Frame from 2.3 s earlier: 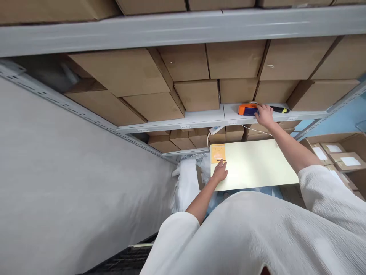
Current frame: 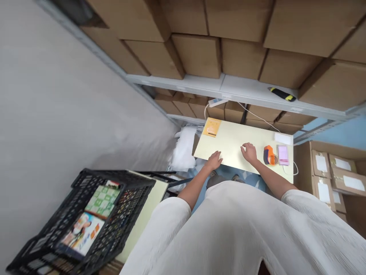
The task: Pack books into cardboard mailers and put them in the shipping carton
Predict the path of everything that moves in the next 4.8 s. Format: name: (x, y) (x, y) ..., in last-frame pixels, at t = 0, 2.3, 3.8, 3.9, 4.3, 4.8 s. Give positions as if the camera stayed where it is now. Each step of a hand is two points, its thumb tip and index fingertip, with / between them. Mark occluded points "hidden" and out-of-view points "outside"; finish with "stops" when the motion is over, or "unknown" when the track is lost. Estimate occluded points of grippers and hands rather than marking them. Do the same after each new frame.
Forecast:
translucent white foam sheet: hidden (193, 160) (206, 140) (208, 141) (221, 151) (222, 152)
left hand: (221, 159)/(221, 152) (183, 160)/(183, 160) (193, 149)/(196, 144) (196, 150)/(199, 145) (214, 159)/(215, 153) (215, 161)/(216, 156)
right hand: (242, 147)/(242, 147) (189, 160)/(189, 160) unknown

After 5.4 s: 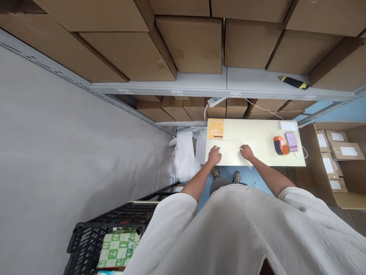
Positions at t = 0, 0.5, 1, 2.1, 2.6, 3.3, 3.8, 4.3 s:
small orange book: (215, 129) (215, 129) (215, 129) (236, 150) (234, 150) stops
left hand: (221, 154)/(221, 148) (215, 152)/(217, 140) (215, 152)/(218, 140) (230, 161)/(230, 152) (231, 165)/(231, 155) (242, 164)/(243, 153) (237, 163)/(239, 151) (227, 158)/(226, 148)
right hand: (242, 150)/(240, 148) (222, 138)/(223, 133) (220, 134)/(220, 134) (244, 158)/(242, 156) (251, 156)/(254, 153) (251, 156)/(254, 155) (251, 156)/(253, 153) (232, 157)/(232, 152)

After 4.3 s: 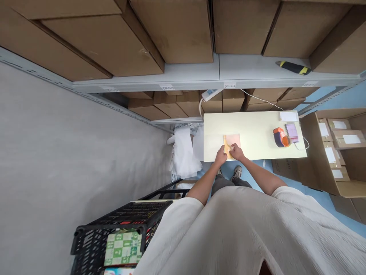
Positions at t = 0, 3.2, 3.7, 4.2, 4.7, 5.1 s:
small orange book: (232, 147) (226, 146) (225, 147) (220, 142) (212, 125) (212, 124)
translucent white foam sheet: (222, 147) (227, 147) (226, 147) (221, 143) (213, 126) (212, 125)
left hand: (225, 154)/(224, 144) (220, 145)/(219, 143) (220, 154)/(219, 148) (216, 151)/(216, 146) (212, 140)/(213, 135) (211, 141)/(212, 136)
right hand: (231, 152)/(231, 147) (233, 149)/(233, 148) (234, 152)/(233, 149) (229, 147)/(229, 145) (221, 132)/(221, 130) (222, 133)/(221, 130)

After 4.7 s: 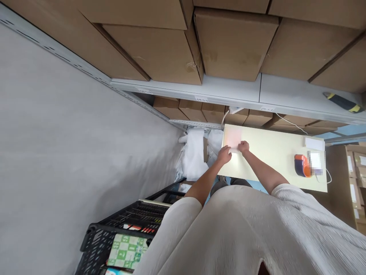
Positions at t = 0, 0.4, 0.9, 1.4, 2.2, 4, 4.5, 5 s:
left hand: (230, 153)/(231, 148) (229, 154)/(230, 148) (230, 162)/(231, 154) (233, 171)/(233, 161) (233, 215)/(227, 205) outside outside outside
right hand: (239, 145)/(239, 143) (240, 147)/(240, 143) (247, 159)/(245, 156) (249, 168)/(247, 164) (237, 197)/(237, 194) unknown

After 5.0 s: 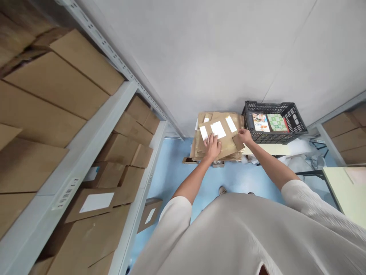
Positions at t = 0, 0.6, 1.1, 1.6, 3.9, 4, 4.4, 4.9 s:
cardboard mailer with white labels: (220, 134) (297, 165) (356, 199) outside outside outside outside outside
left hand: (219, 143)/(218, 135) (281, 154)/(281, 145) (325, 178)/(327, 169) (346, 185)/(346, 179) unknown
right hand: (237, 135)/(236, 134) (311, 164)/(307, 162) (364, 203)/(361, 201) outside outside outside outside outside

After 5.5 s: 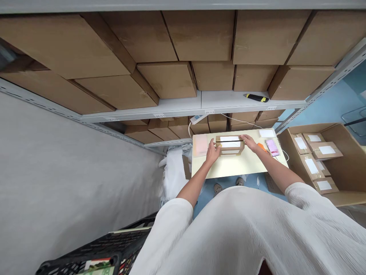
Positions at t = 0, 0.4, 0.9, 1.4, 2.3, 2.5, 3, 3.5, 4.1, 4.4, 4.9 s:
orange and blue tape dispenser: (262, 148) (262, 148) (262, 148) (262, 148) (262, 148) (262, 148) (262, 150) (258, 146) (233, 136) (234, 138) (234, 140)
left hand: (219, 146)/(214, 138) (221, 145)/(220, 138) (220, 147)/(219, 139) (218, 149)/(217, 141) (223, 153)/(226, 148) (224, 152)/(227, 147) (224, 152)/(226, 148) (225, 152)/(227, 147) (223, 152)/(227, 147) (223, 152)/(227, 147) (222, 140)/(221, 134)
right hand: (240, 136)/(239, 137) (240, 142)/(240, 137) (241, 143)/(240, 137) (239, 145)/(237, 139) (237, 146)/(236, 141) (240, 148)/(238, 143) (258, 155)/(259, 155) (258, 150)/(258, 149) (236, 138)/(237, 138) (235, 145)/(238, 139) (238, 146)/(239, 141)

